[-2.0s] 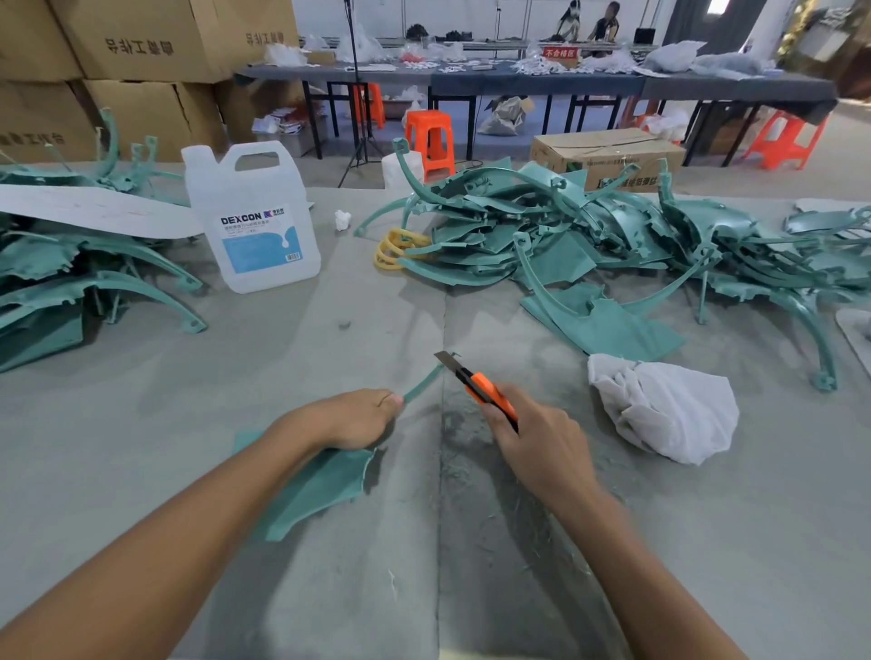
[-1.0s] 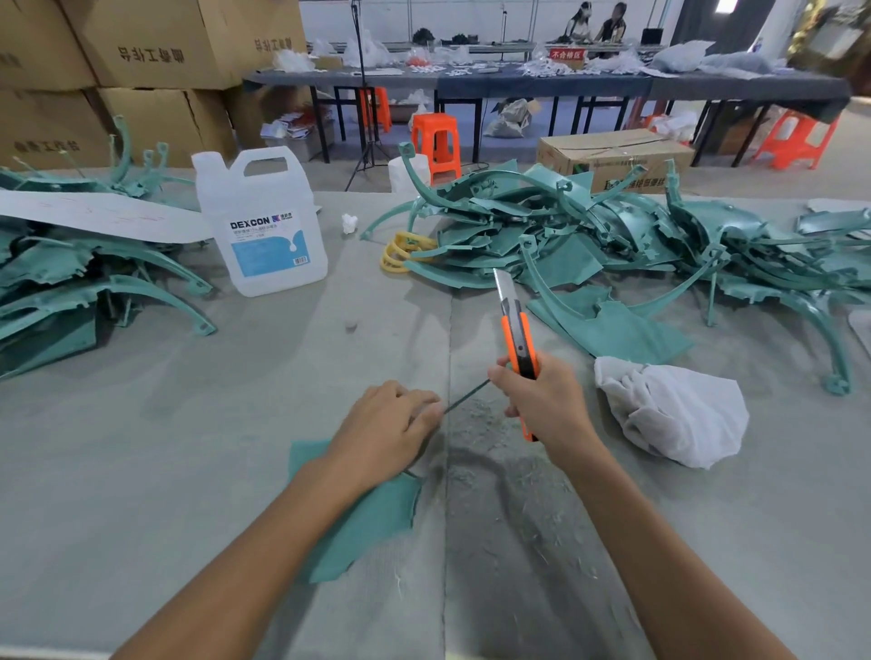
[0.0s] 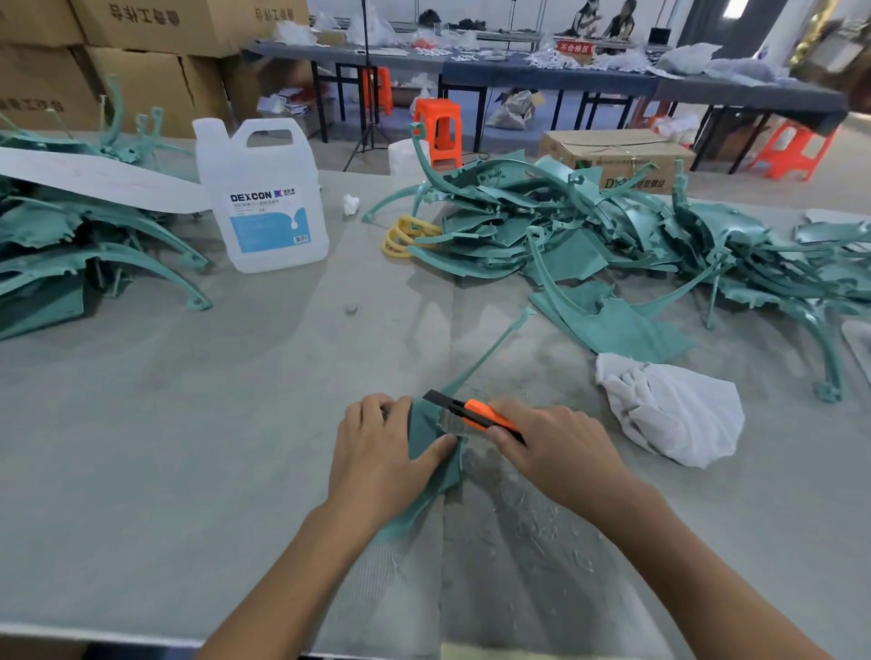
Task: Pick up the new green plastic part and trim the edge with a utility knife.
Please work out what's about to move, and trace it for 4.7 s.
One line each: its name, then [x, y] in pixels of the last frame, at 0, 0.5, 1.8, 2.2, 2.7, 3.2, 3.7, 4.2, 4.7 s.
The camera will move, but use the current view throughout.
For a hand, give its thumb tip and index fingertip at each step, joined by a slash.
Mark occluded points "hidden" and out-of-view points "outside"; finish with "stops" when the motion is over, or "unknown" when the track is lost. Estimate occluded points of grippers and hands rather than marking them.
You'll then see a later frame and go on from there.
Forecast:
green plastic part with long arm: [427, 442] [428, 437] [428, 438] [427, 432] [426, 433] [426, 434] [427, 436] [440, 401] [439, 402]
orange utility knife: [483, 415] [542, 342] [549, 373] [522, 380] [512, 404] [485, 424] [485, 417] [512, 415] [512, 413]
left hand: [449, 431]/[412, 399] [451, 430]/[411, 397] [449, 431]/[408, 398] [449, 431]/[408, 395] [462, 447]/[405, 432] [458, 467]/[413, 428] [459, 471]/[417, 422] [459, 441]/[437, 383] [458, 442]/[424, 391]
right hand: [489, 422]/[484, 406] [551, 342]/[560, 340] [552, 390]/[551, 378] [527, 391]/[532, 382] [519, 416]/[514, 400] [494, 430]/[491, 418] [490, 427]/[493, 416] [516, 425]/[515, 419] [515, 419]/[513, 420]

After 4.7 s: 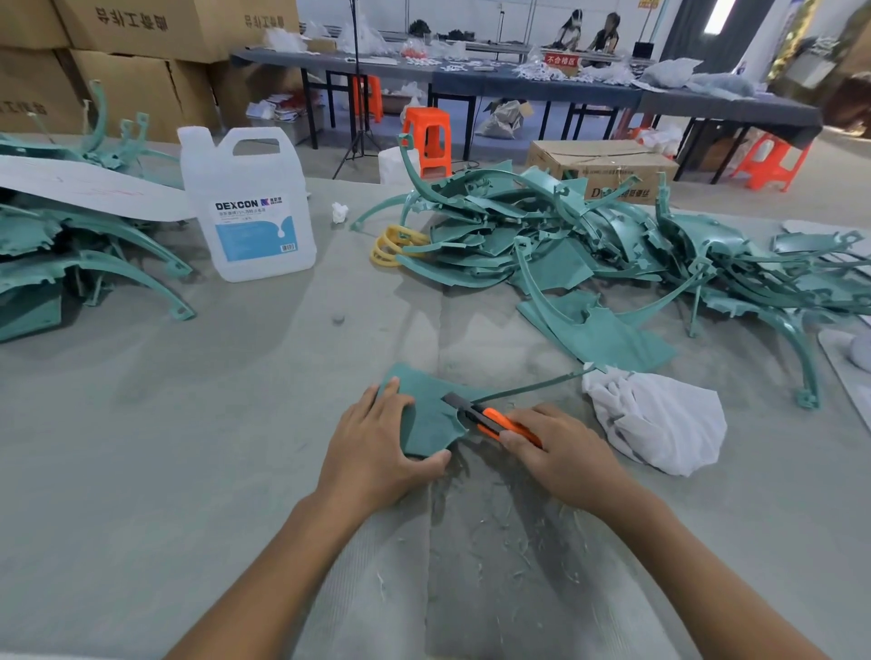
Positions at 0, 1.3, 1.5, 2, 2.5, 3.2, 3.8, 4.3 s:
orange utility knife: [499, 423] [512, 423] [508, 433] [509, 421] [523, 419] [526, 443] [526, 436] [528, 434]
left hand: [445, 453]/[412, 402] [446, 457]/[417, 410] [446, 458]/[417, 410] [446, 458]/[417, 411] [459, 447]/[412, 410] [457, 452]/[421, 385] stops
right hand: [502, 429]/[501, 430] [518, 431]/[514, 426] [516, 443]/[512, 441] [513, 429]/[509, 426] [525, 432]/[525, 431] [532, 454]/[531, 452] [532, 444]/[533, 442] [532, 447]/[537, 444]

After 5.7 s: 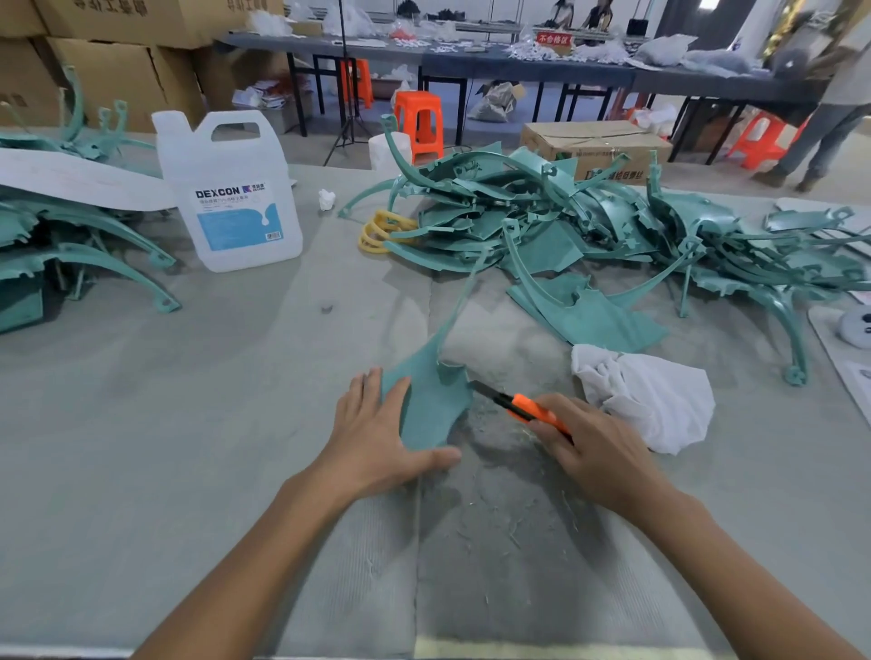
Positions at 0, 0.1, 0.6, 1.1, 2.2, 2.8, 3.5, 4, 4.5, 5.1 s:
green plastic part with long arm: [429, 399] [430, 404] [417, 368] [411, 374] [385, 369] [398, 365] [409, 361] [406, 358] [397, 372] [396, 370]
orange utility knife: [528, 408] [533, 406] [504, 404] [470, 408] [435, 382] [489, 359] [411, 402] [410, 388] [445, 364] [510, 345]
left hand: [457, 451]/[405, 371] [448, 474]/[409, 384] [405, 397]/[401, 378] [397, 394]/[403, 373] [382, 371]/[374, 400] [379, 374]/[380, 381] [386, 392]/[390, 409] [384, 394]/[391, 414] [383, 395]/[386, 416] [378, 389]/[390, 383]
right hand: [534, 423]/[530, 412] [539, 419]/[536, 409] [507, 422]/[497, 412] [479, 424]/[466, 418] [440, 396]/[430, 388] [488, 364]/[485, 373] [415, 421]/[412, 391] [413, 407]/[415, 385] [447, 378]/[451, 358] [508, 349]/[508, 349]

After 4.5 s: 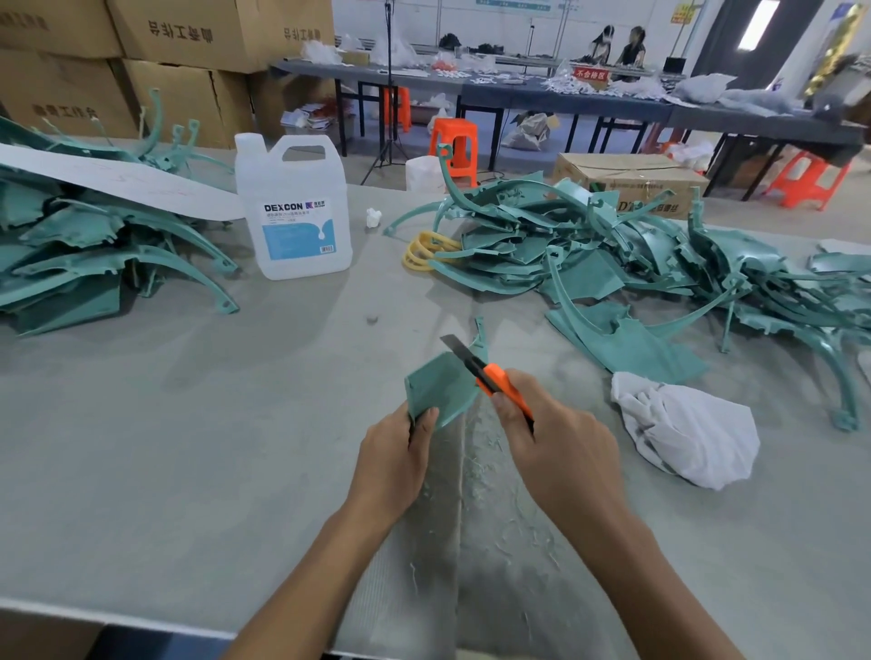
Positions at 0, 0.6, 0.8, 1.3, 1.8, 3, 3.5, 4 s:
green plastic part with long arm: [442, 385] [442, 382] [448, 365] [460, 272] [398, 401] [392, 445] stops
orange utility knife: [497, 380] [559, 366] [583, 322] [539, 331] [494, 435] [445, 430] [461, 453] [453, 441]
left hand: [428, 406]/[429, 427] [425, 400]/[436, 395] [434, 385]/[438, 358] [416, 277]/[403, 175] [398, 400]/[379, 399] [390, 412]/[394, 415] [381, 421]/[375, 419] [385, 420]/[382, 418]
right hand: [500, 393]/[501, 375] [558, 369]/[556, 369] [582, 335]/[573, 334] [498, 305]/[507, 298] [486, 403]/[473, 397] [438, 416]/[444, 370] [449, 446]/[432, 417] [449, 430]/[442, 393]

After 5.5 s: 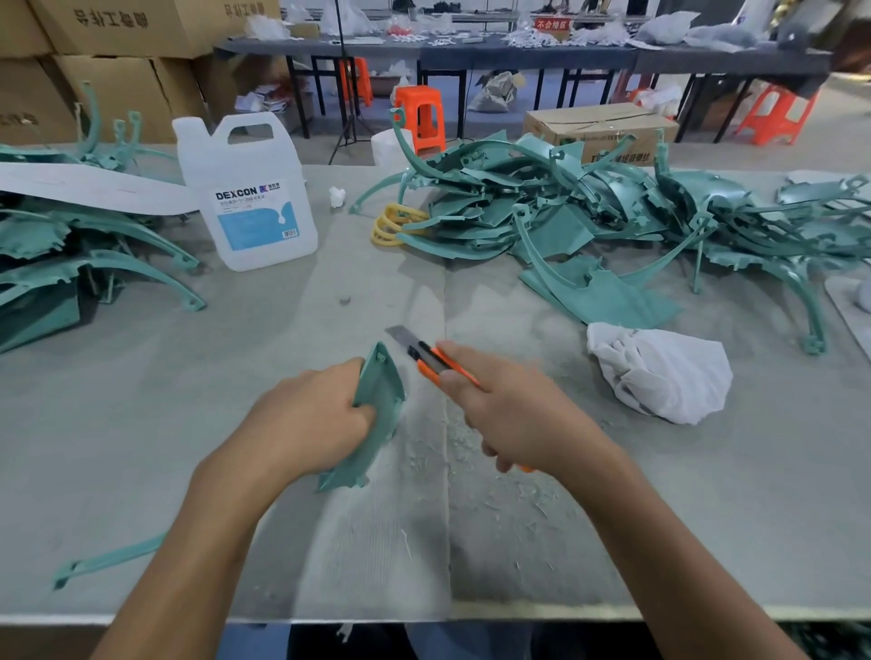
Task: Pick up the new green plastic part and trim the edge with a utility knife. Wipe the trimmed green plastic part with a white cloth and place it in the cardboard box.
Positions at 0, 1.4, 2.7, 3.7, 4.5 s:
green plastic part with long arm: [373, 422] [369, 422] [368, 383] [476, 343] [455, 340]
orange utility knife: [449, 372] [436, 452] [597, 398] stops
white cloth: [661, 372] [661, 372] [633, 358] [515, 269] [612, 281]
left hand: [361, 404]/[361, 403] [359, 402]/[353, 403] [337, 402]/[333, 407] [471, 448]/[496, 381] [367, 383]/[423, 319]
right hand: [443, 366]/[433, 359] [412, 418]/[418, 420] [653, 374]/[660, 374] [513, 266]/[498, 265] [555, 275]/[538, 306]

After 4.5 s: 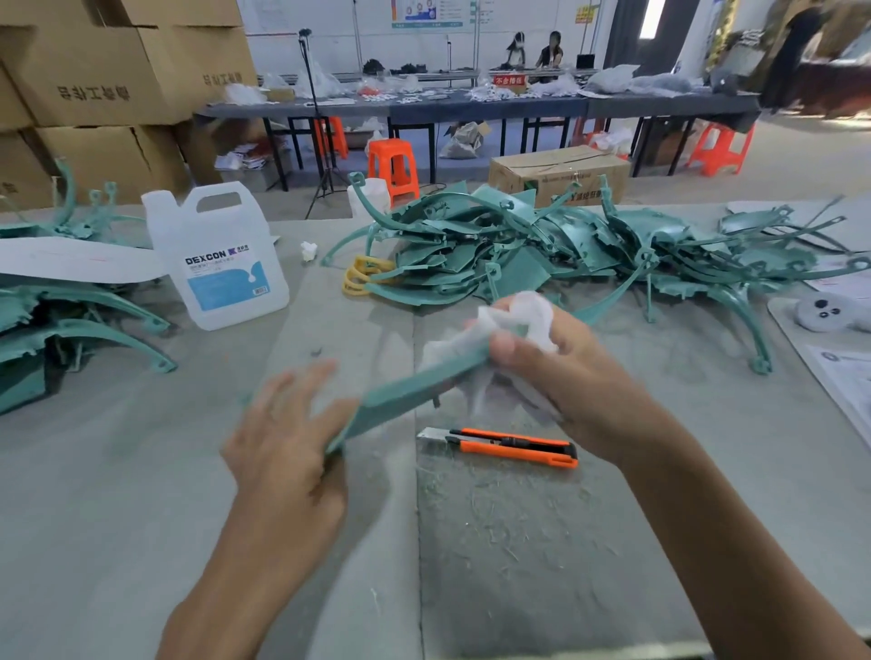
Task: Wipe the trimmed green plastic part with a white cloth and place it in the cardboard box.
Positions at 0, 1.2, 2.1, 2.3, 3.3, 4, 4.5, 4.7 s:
green plastic part with long arm: [401, 395] [348, 459] [418, 545] [417, 511] hidden hidden hidden hidden
white cloth: [504, 347] [377, 415] [285, 410] [394, 343] hidden hidden hidden [643, 410]
left hand: [322, 442]/[372, 376] [299, 406]/[327, 374] [429, 563]/[426, 439] [443, 544]/[438, 443] unknown
right hand: [483, 331]/[477, 356] [381, 412]/[391, 397] [314, 387]/[339, 361] [429, 296]/[445, 293] unknown

